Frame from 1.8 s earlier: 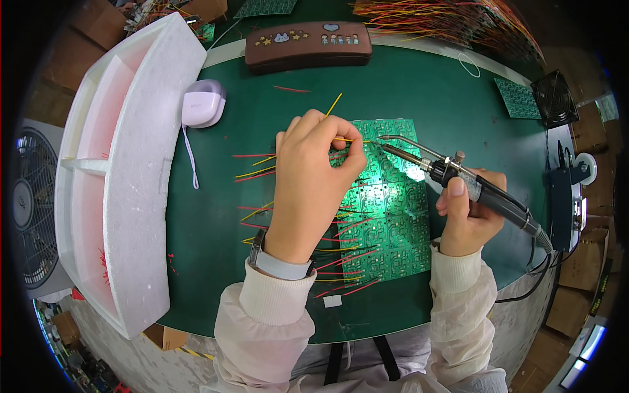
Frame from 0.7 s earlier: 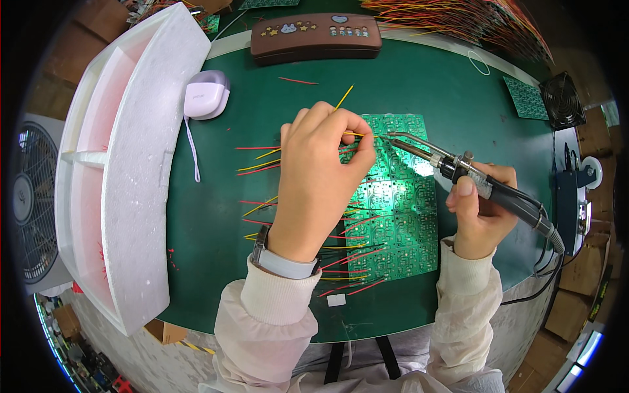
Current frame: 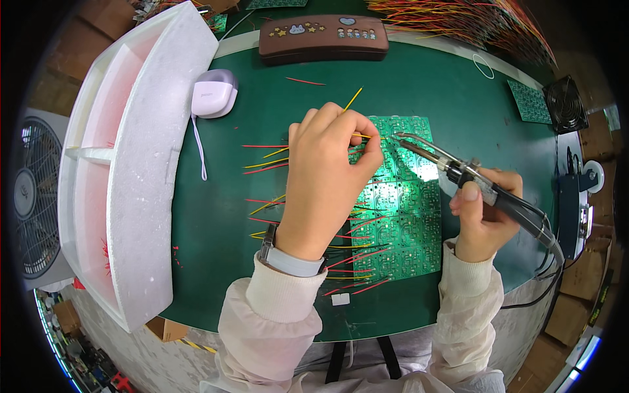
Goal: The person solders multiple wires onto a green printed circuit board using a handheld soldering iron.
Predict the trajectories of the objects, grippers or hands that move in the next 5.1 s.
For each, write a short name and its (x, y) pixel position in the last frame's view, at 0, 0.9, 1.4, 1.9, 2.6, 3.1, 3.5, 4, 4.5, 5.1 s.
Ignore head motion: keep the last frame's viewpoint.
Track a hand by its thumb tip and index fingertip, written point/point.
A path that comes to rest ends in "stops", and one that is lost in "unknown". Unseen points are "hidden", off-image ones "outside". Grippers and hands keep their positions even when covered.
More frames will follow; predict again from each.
soldering iron with solder feeder: (477, 183) (482, 178) (496, 182) (481, 215) (477, 216) (475, 218) (474, 216) (474, 217) (476, 214) (477, 211)
yellow wire: (357, 135) (360, 133) (291, 155) stops
yellow wire: (348, 106) (356, 104) (303, 78) (365, 174) (362, 172) (362, 171) (362, 169) (367, 171) (371, 170) (372, 169)
left hand: (369, 142)/(366, 138) (371, 139)/(369, 137) (308, 94)/(307, 52) (370, 176)/(369, 170) (366, 176)/(369, 170) (365, 177)/(367, 170) (365, 174)/(368, 168) (370, 175)/(372, 171) stops
right hand: (461, 181)/(478, 174) (466, 179)/(480, 171) (483, 179)/(498, 176) (471, 212)/(488, 209) (469, 218)/(483, 213) (467, 219)/(483, 212) (467, 219)/(482, 211) (466, 220)/(481, 210) stops

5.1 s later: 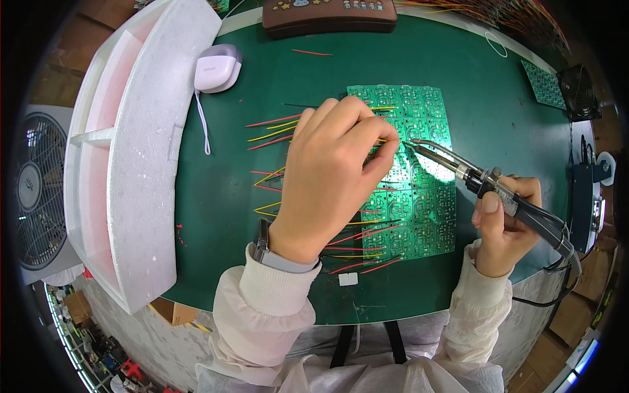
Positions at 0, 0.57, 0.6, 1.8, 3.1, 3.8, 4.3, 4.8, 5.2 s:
soldering iron with solder feeder: (492, 190) (495, 191) (494, 191) (525, 182) (521, 176) (509, 170) (512, 184) (507, 205) (504, 228)
yellow wire: (381, 140) (383, 141) (383, 140) (386, 137) (302, 162) stops
left hand: (382, 145)/(383, 140) (383, 145)/(383, 141) (383, 145)/(384, 141) (387, 140)/(385, 139) (119, 79)/(120, 79) (112, 77)/(111, 78) outside (394, 174)/(390, 167) (392, 180)/(390, 176)
right hand: (482, 193)/(496, 185) (483, 192)/(494, 184) (484, 192)/(494, 184) (511, 185)/(530, 170) (511, 175)/(523, 166) (497, 171)/(511, 162) (501, 186)/(515, 176) (495, 206)/(514, 197) (495, 228)/(511, 221)

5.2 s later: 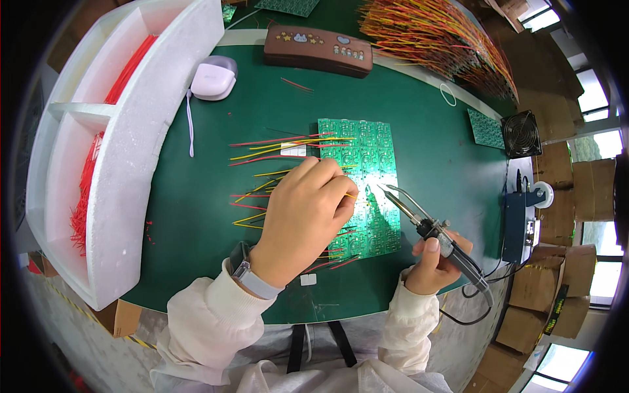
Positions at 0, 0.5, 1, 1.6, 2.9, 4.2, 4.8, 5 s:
right hand: (431, 237)/(444, 233) (423, 243)/(437, 236) (422, 242)/(436, 236) (424, 242)/(436, 236) (419, 245)/(432, 236) (425, 243)/(438, 235) (419, 245)/(434, 237) (426, 246)/(440, 237)

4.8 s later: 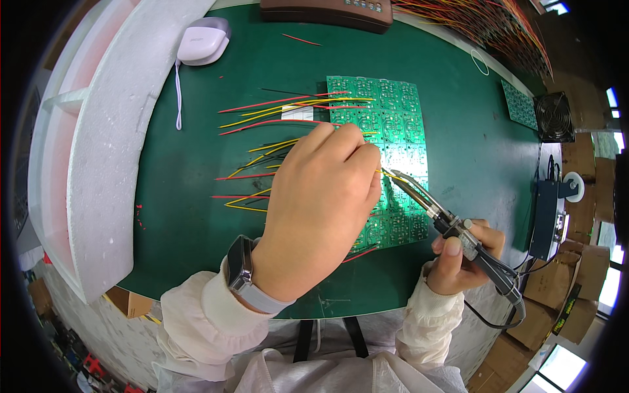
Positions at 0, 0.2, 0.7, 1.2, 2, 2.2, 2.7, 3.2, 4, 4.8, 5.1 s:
soldering iron with solder feeder: (459, 233) (464, 234) (480, 223) (487, 213) (496, 213) (494, 214) (474, 217) (466, 246) (464, 250) stops
yellow wire: (377, 170) (377, 170) (377, 170) (289, 167) stops
yellow wire: (392, 177) (391, 176) (387, 175) (303, 223) (389, 209) (381, 194) hidden hidden hidden hidden hidden
right hand: (449, 238)/(467, 227) (457, 239)/(473, 228) (479, 230)/(490, 222) (483, 220)/(493, 214) (497, 222)/(495, 210) (495, 222)/(493, 211) (467, 229)/(484, 216) (466, 250)/(478, 242) (466, 255)/(475, 244) stops

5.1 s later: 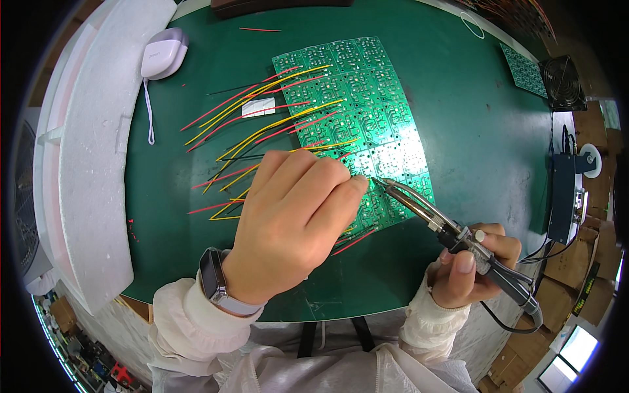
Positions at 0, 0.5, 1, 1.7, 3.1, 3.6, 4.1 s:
soldering iron with solder feeder: (465, 245) (466, 243) (471, 232) (467, 247) (471, 242) (494, 238) (498, 201)
left hand: (339, 192)/(355, 186) (337, 191)/(356, 184) (348, 185)/(358, 181) (353, 189)/(357, 185) (350, 189)/(358, 186) (349, 187)/(357, 186) (366, 198)/(362, 180)
right hand: (465, 254)/(482, 235) (465, 253)/(479, 231) (472, 241)/(475, 227) (466, 256)/(482, 233) (473, 251)/(486, 233) (494, 248)/(502, 231) (489, 209)/(503, 200)

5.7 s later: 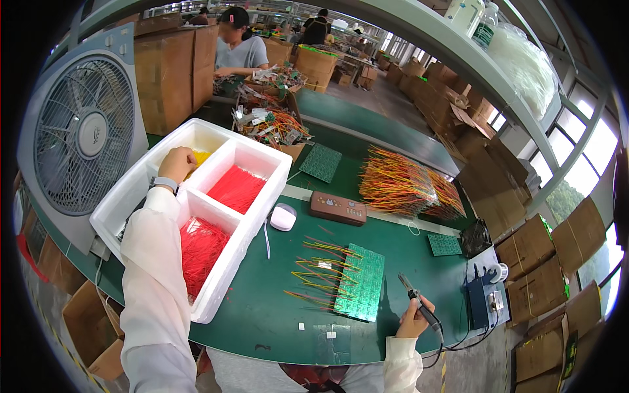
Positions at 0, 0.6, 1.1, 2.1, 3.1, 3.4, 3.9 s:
soldering iron with solder feeder: (418, 303) (414, 301) (412, 303) (420, 301) (416, 308) (411, 310) (411, 317)
yellow wire: hidden hidden (357, 337) (365, 286) (362, 309) (352, 309) (351, 308)
left hand: (194, 166)/(193, 165) (189, 140)/(188, 141) (351, 335)/(353, 331) (361, 293)/(364, 292) (356, 311)/(359, 308) (353, 311)/(356, 307) (349, 310)/(354, 306)
right hand: (414, 300)/(420, 298) (411, 299)/(418, 297) (407, 298)/(414, 296) (415, 299)/(422, 297) (412, 310)/(422, 306) (408, 313)/(417, 309) (405, 322)/(417, 315)

